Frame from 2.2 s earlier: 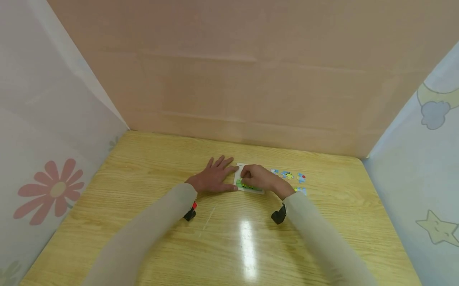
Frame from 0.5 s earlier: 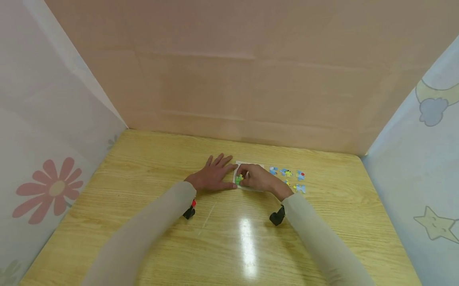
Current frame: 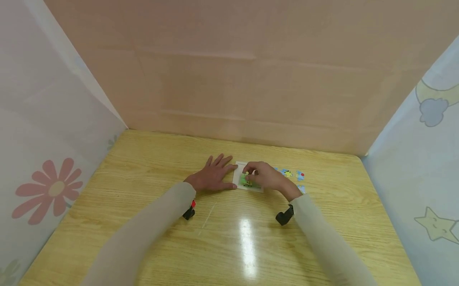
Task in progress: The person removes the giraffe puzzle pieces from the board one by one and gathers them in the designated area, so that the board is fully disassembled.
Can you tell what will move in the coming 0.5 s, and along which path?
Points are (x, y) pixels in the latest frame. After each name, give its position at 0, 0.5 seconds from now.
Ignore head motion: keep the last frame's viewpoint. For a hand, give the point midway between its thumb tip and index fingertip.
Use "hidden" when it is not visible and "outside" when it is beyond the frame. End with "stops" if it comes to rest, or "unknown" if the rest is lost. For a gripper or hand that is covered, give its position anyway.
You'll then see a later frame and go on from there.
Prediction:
green corner puzzle piece with yellow patch: (245, 178) (264, 177)
right hand: (248, 178) (269, 175)

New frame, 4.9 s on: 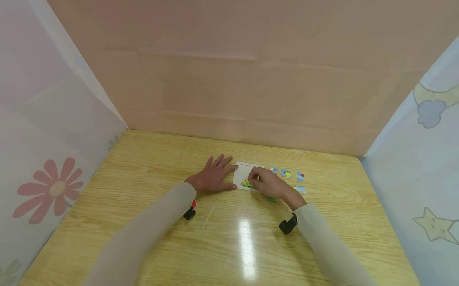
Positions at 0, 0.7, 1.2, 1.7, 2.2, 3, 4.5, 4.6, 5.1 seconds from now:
yellow and green giraffe legs puzzle piece: (246, 184) (269, 185) (281, 196) (287, 199) stops
right hand: (253, 183) (277, 185) (290, 196) (294, 199) (291, 194) (260, 184) (259, 185) (260, 183) (269, 181)

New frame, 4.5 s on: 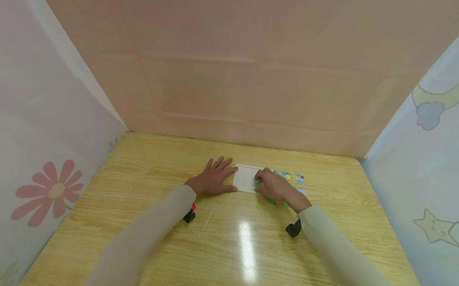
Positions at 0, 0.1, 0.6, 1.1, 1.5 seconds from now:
green corner puzzle piece: (257, 185) (257, 186) (264, 186) (283, 189) (296, 195)
right hand: (259, 187) (260, 185) (269, 183) (289, 186) (302, 192)

